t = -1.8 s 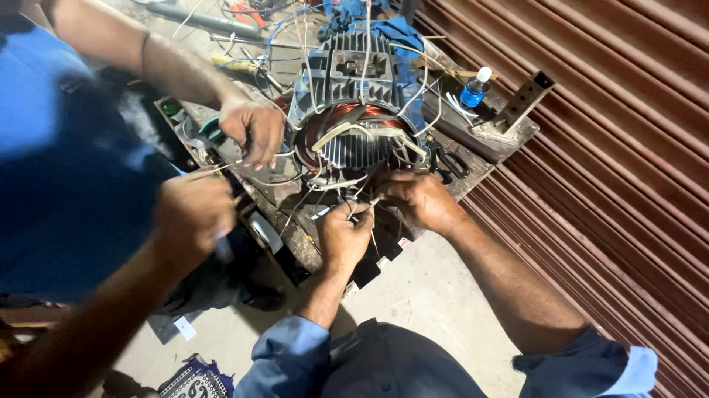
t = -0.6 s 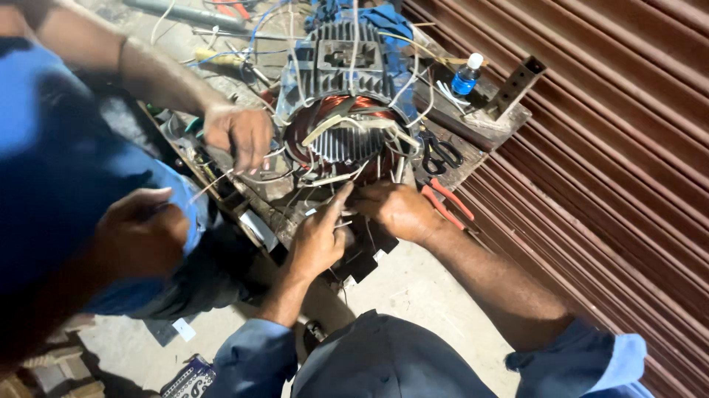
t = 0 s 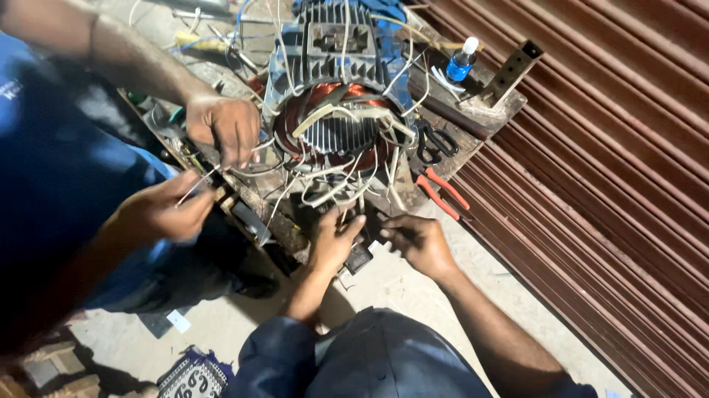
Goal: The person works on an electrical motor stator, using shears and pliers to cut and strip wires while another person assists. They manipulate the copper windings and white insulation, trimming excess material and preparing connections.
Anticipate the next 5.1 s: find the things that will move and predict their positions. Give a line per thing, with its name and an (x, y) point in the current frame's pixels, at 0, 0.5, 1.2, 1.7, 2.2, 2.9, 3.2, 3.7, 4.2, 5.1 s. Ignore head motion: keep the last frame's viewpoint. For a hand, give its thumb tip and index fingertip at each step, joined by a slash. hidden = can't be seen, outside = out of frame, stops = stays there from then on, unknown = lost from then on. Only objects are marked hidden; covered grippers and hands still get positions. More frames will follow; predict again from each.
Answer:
lead wire with thick cream sleeve: (397, 199) (402, 208) (408, 197) (400, 200) (387, 199) (386, 201) (398, 200) (404, 204) (407, 209) (430, 181)
bunch of white-sleeved leads: (328, 193) (328, 193) (338, 190) (315, 184) (307, 137) (327, 165) (331, 159) (322, 160) stops
left hand: (363, 219)/(358, 204) (372, 224)/(372, 219) (355, 219)/(349, 208) (350, 209)/(348, 201) (344, 164)/(343, 149) (354, 196)/(356, 183) (348, 186)/(347, 174) (379, 220)/(376, 222) (374, 230)/(362, 215) (341, 234)/(344, 233)
right hand: (389, 238)/(388, 231) (417, 230)/(412, 228) (449, 231)/(444, 222) (439, 241)/(430, 231) (407, 252)/(401, 244) (396, 253)/(393, 243) (417, 245)/(412, 232) (424, 235)/(420, 233) (436, 238)/(429, 231) (429, 183)/(428, 188)

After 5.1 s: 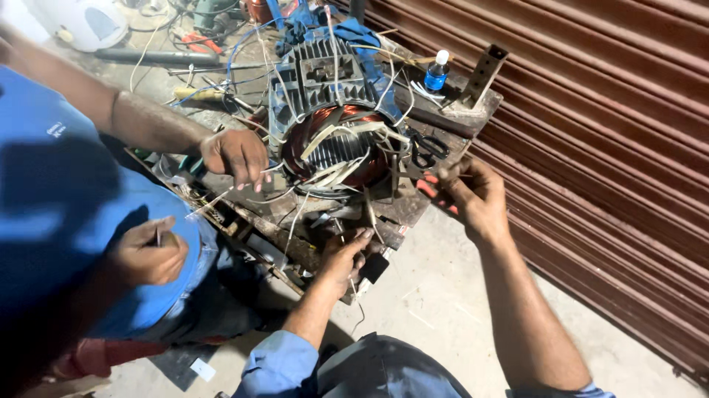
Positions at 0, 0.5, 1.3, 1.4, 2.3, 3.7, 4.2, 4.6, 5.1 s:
lead wire with thick cream sleeve: (446, 172) (406, 207) (406, 213) (408, 214) (409, 212) (387, 179) (400, 185) hidden hidden
white-sleeved copper lead wire: (370, 208) (378, 204) (380, 198) (381, 201) (391, 202) (378, 201) (375, 189) (381, 192) (373, 192)
left hand: (368, 236)/(371, 235) (384, 239)/(392, 228) (378, 206)/(375, 191) (376, 209)/(373, 194) (344, 230)/(330, 225) (391, 212)/(389, 202) (370, 201)/(376, 202) (369, 191)/(373, 196) (353, 174)/(362, 172)
right hand: (446, 174)/(445, 179) (424, 229)/(425, 222) (421, 236)/(418, 228) (423, 237)/(420, 230) (416, 236)/(416, 235) (408, 190)/(406, 196) (414, 189)/(411, 188) (386, 207)/(381, 185) (380, 212)/(375, 204)

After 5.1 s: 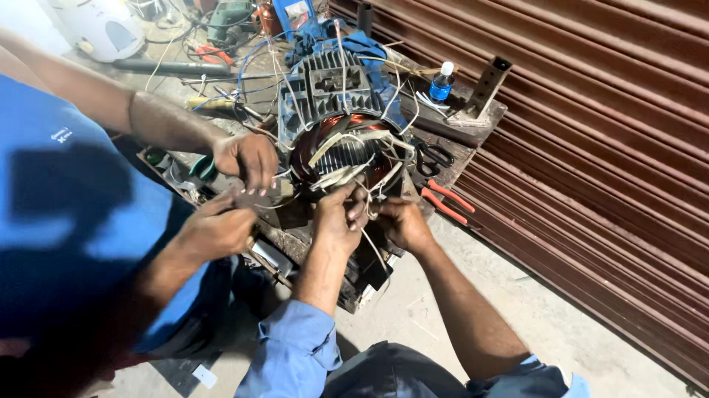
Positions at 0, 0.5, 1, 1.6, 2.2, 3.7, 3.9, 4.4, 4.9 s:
white-sleeved copper lead wire: (370, 199) (374, 203) (379, 205) (373, 196) (364, 201) (370, 216) stops
left hand: (351, 182)/(360, 179) (360, 208)/(356, 200) (378, 208)/(372, 209) (370, 219)/(371, 216) (383, 198)/(382, 204) (360, 229)/(360, 229) (358, 228)/(354, 228) (352, 226)/(351, 224) (354, 225)/(358, 229)
right hand: (377, 218)/(371, 211) (388, 222)/(372, 209) (392, 214)/(398, 186) (378, 189)/(385, 181) (413, 226)/(412, 233) (370, 244)/(368, 242) (370, 245)/(368, 244) (372, 242)/(367, 237) (373, 247)/(368, 243)

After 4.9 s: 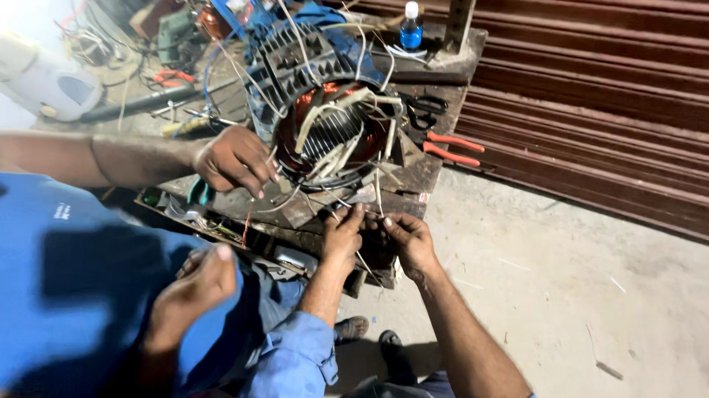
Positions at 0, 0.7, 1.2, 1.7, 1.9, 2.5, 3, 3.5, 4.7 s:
right hand: (388, 222)/(381, 220) (373, 222)/(367, 221) (375, 216)/(369, 224) (388, 232)/(395, 216) (377, 230)/(371, 215) (381, 233)/(378, 218) (395, 235)/(391, 219) (385, 218)/(384, 218) (446, 175)/(455, 168)

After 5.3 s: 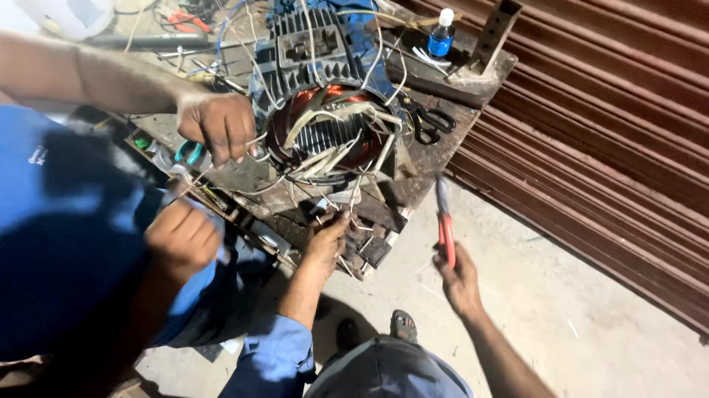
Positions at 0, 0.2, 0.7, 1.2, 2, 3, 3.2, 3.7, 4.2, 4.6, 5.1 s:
red-handled pliers: (444, 221) (431, 267) (377, 262) (375, 261) (363, 277) (378, 261) (371, 274) (376, 265) (390, 267) (396, 220) (371, 207)
white-sleeved copper lead wire: (356, 196) (354, 193) (352, 193) (351, 192) (347, 194) (351, 193) (350, 194) (355, 193) (354, 192) (349, 189) (344, 184)
right hand: (438, 259)/(437, 252) (414, 285)/(411, 278) (372, 282)/(382, 271) (372, 281)/(388, 283) (366, 302)/(372, 270) (382, 285)/(400, 268) (387, 288)/(386, 289) (378, 315)/(389, 264) (410, 288)/(398, 287) (411, 239)/(401, 224) (390, 221)/(379, 208)

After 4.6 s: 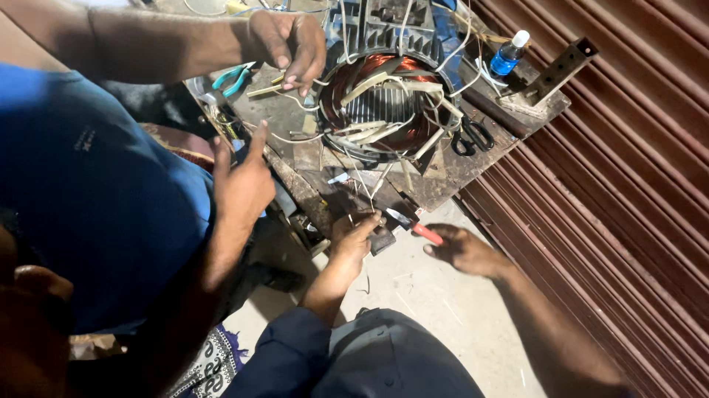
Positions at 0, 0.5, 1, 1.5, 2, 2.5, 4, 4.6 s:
red-handled pliers: (417, 228) (398, 208) (399, 214) (427, 242) (473, 174) (457, 184) stops
right hand: (426, 250)/(418, 234) (413, 227)/(403, 212) (409, 229)/(418, 216) (444, 270)/(432, 265) (468, 196)/(477, 190) (376, 256)/(380, 249) (379, 241)/(382, 236) (376, 229)/(373, 229)

